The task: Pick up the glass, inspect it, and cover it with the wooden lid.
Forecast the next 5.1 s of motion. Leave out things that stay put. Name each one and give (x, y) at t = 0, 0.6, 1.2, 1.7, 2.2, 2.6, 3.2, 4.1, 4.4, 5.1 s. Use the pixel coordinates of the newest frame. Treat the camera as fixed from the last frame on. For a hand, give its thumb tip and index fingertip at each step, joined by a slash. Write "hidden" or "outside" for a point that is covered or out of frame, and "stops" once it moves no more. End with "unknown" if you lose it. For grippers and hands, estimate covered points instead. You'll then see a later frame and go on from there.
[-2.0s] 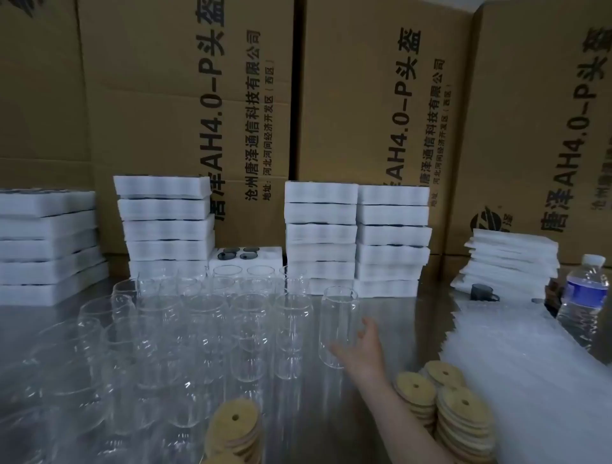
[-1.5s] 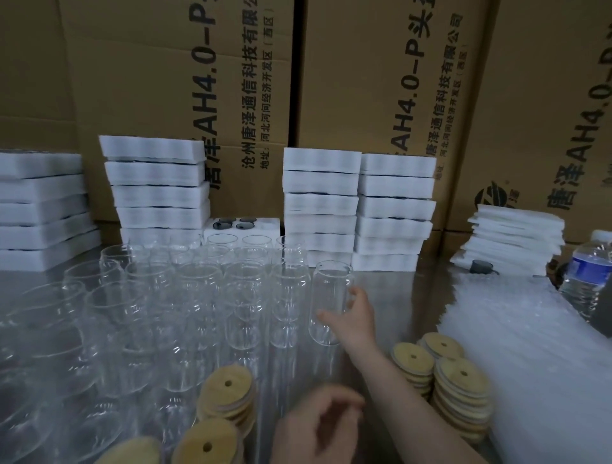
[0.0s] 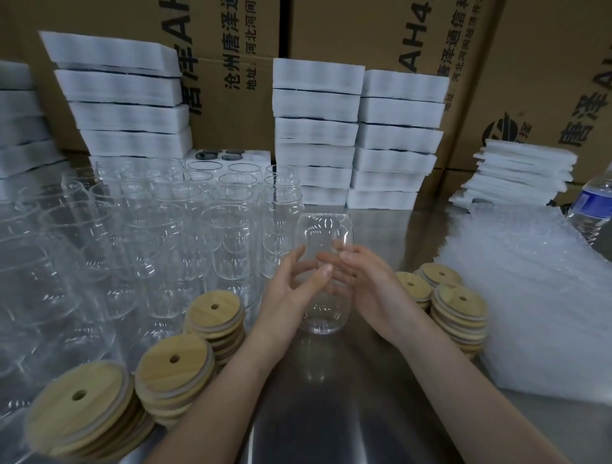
clear drinking glass: (323, 274) (317, 264) (319, 262) (313, 256) (316, 255) (323, 257) (315, 257) (322, 253) (334, 260) (332, 264)
left hand: (341, 267)/(310, 239) (312, 255)/(292, 237) (290, 248)/(296, 229) (318, 255)/(297, 237) (296, 244)/(325, 245) (296, 247)/(297, 226) (306, 247)/(331, 251) (342, 299)/(307, 236) (338, 302)/(316, 241) (336, 300)/(319, 239)
right hand: (338, 258)/(328, 246) (342, 243)/(329, 233) (319, 261)/(320, 244) (353, 231)/(333, 231) (333, 251)/(308, 254) (328, 260)/(326, 249) (351, 242)/(336, 235) (355, 243)/(334, 219) (360, 230)/(337, 233) (324, 282)/(336, 237)

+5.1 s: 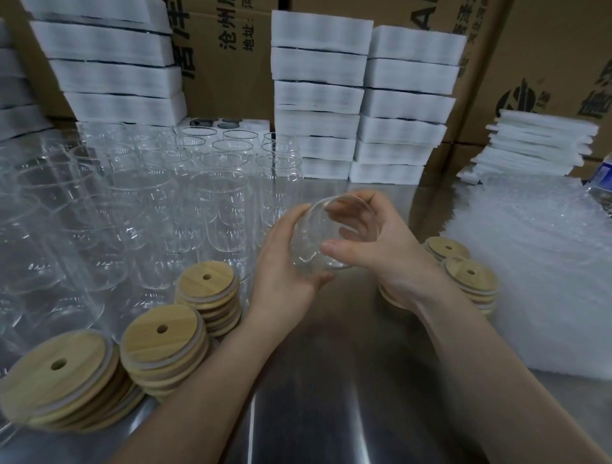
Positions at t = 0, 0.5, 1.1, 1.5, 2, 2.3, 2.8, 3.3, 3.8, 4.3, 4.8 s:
clear drinking glass: (333, 234) (323, 229) (331, 214) (345, 208) (334, 231) (330, 228) (332, 238) (321, 223) (331, 231) (329, 234) (341, 231)
left hand: (336, 273)/(319, 208) (346, 276)/(312, 211) (352, 256)/(312, 203) (349, 250)/(290, 198) (333, 256)/(298, 197) (330, 254)/(300, 200) (335, 261)/(303, 200) (349, 252)/(297, 193) (342, 253)/(303, 199) (343, 259)/(305, 203) (331, 254)/(314, 184)
right hand: (323, 253)/(337, 205) (349, 236)/(336, 188) (381, 191)/(340, 213) (410, 179)/(400, 173) (308, 248)/(334, 176) (302, 255)/(322, 188) (341, 206)/(337, 193) (337, 238)/(334, 178) (324, 218)/(343, 196) (370, 192)/(349, 197) (357, 198)/(330, 211)

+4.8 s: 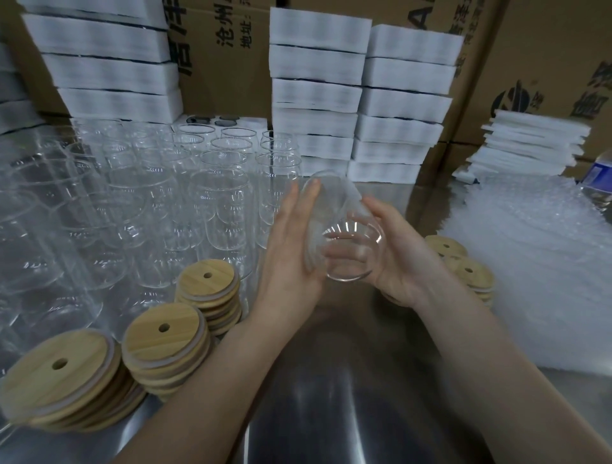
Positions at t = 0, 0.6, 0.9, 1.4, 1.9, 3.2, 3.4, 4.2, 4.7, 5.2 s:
clear drinking glass: (341, 230) (319, 233) (315, 237) stops
round wooden lid: (422, 258) (422, 258) (415, 256) (407, 254) (373, 221) (394, 195) (395, 193) (383, 223) (386, 214) (389, 213)
left hand: (332, 252)/(316, 182) (342, 242)/(299, 203) (334, 250)/(294, 208) (335, 248)/(295, 207) (335, 247)/(287, 203) stops
right hand: (358, 197)/(331, 210) (310, 263)/(337, 195) (349, 259)/(341, 200) (399, 266)/(395, 263) (384, 198)/(355, 202) (375, 205)/(379, 164) (415, 178)/(384, 154) (374, 206)/(370, 192) (369, 229)/(372, 185) (370, 218)/(381, 182)

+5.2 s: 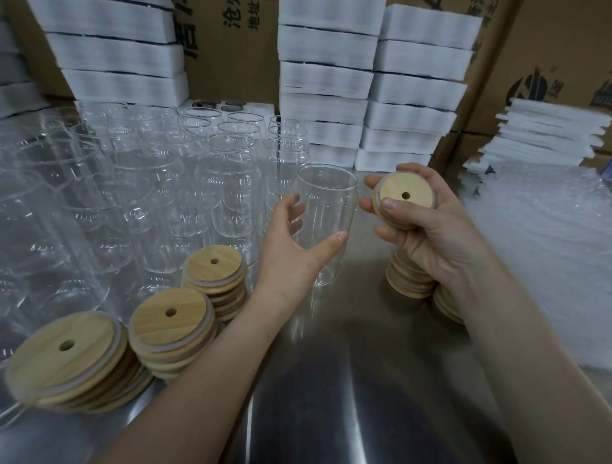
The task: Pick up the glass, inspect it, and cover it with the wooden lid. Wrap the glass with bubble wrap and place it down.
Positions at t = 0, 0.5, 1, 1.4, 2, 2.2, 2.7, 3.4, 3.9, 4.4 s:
clear drinking glass: (323, 225) (323, 224) (330, 224) (343, 218) (344, 217) (342, 217) (337, 218) (308, 218) stops
round wooden lid: (404, 199) (403, 201) (403, 184) (390, 183) (384, 177) (380, 178) (373, 183) (318, 173) (309, 171) (306, 170)
bubble wrap pouch: (550, 231) (550, 231) (550, 231) (550, 231) (550, 231) (550, 231) (550, 231) (537, 192) (536, 165) (414, 109)
left hand: (345, 233)/(299, 190) (344, 233)/(300, 190) (351, 241)/(305, 189) (366, 252)/(325, 182) (365, 251)/(325, 180) (362, 252)/(323, 178) (357, 251)/(320, 179) (337, 226)/(273, 182) (332, 226)/(271, 185) (329, 221)/(305, 190)
right hand: (383, 205)/(394, 167) (410, 175)/(393, 171) (423, 159)/(409, 141) (376, 187)/(374, 147) (383, 185)/(372, 149) (379, 186)/(368, 148) (370, 191)/(358, 152) (509, 219)/(528, 201) (525, 200)/(517, 198) (423, 158)/(415, 152)

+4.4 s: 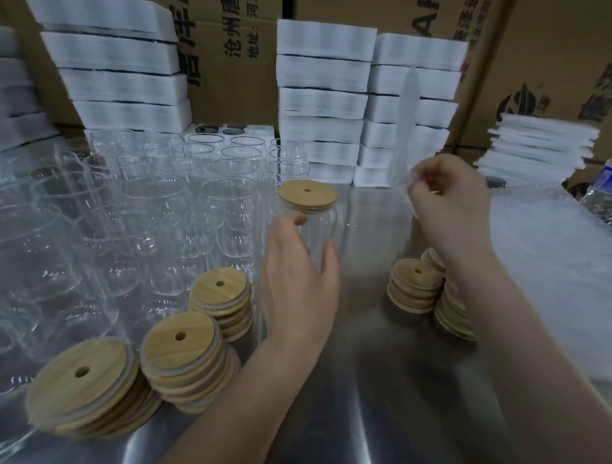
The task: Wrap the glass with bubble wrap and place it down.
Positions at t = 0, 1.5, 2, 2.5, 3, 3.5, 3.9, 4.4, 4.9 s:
clear drinking glass: (307, 239) (305, 246) (305, 246) (305, 246) (307, 244) (376, 170) (388, 206) (399, 200) (389, 201)
round wooden lid: (307, 194) (308, 195) (308, 195) (308, 195) (307, 194) (440, 134) (437, 149) (447, 150) (440, 153)
bubble wrap pouch: (405, 139) (402, 220) (371, 240) (363, 239) (371, 281) (365, 264) (351, 257) (356, 256) (355, 239)
left hand: (330, 242)/(306, 214) (415, 296)/(387, 226) (344, 240)/(372, 240) (354, 272)/(361, 251) (348, 272)/(358, 278) (350, 259)/(357, 277) (322, 244)/(335, 260) (328, 224)/(318, 267) (383, 265)/(326, 188)
right hand: (417, 179)/(410, 175) (393, 187)/(377, 218) (355, 252)/(351, 223) (401, 213)/(387, 207) (278, 240)/(312, 167) (397, 154)/(409, 139) (415, 173)/(399, 159) (403, 184)/(440, 138) (400, 175)/(433, 142)

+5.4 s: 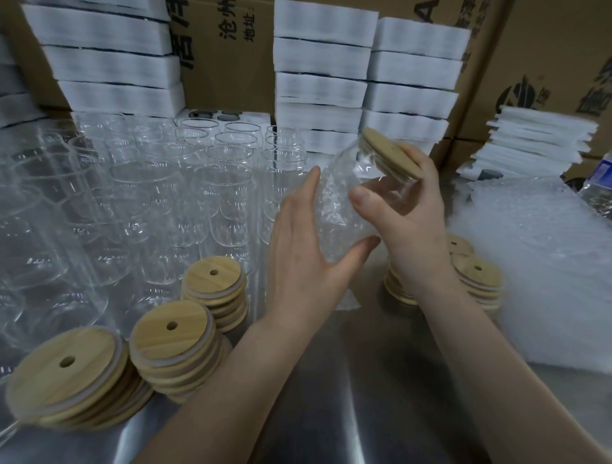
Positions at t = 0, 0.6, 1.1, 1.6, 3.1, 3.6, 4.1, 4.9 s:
clear drinking glass: (359, 201) (379, 192) (353, 199) (338, 221) (329, 247) stops
round wooden lid: (390, 155) (438, 135) (379, 152) (351, 173) (334, 192) (341, 195) (339, 189) (339, 189)
bubble wrap pouch: (342, 220) (358, 211) (342, 218) (333, 232) (327, 242) stops
left hand: (376, 235)/(315, 166) (365, 258)/(306, 186) (372, 247)/(312, 189) (370, 240)/(320, 185) (304, 186)/(305, 172) (308, 187)/(306, 165) (287, 191)/(299, 173) (310, 226)/(306, 182)
right hand: (351, 190)/(389, 144) (384, 167)/(435, 126) (332, 192)/(390, 130) (309, 212)/(356, 156) (368, 185)/(358, 173) (374, 175)/(369, 163) (378, 183)/(370, 170) (370, 204)/(363, 187)

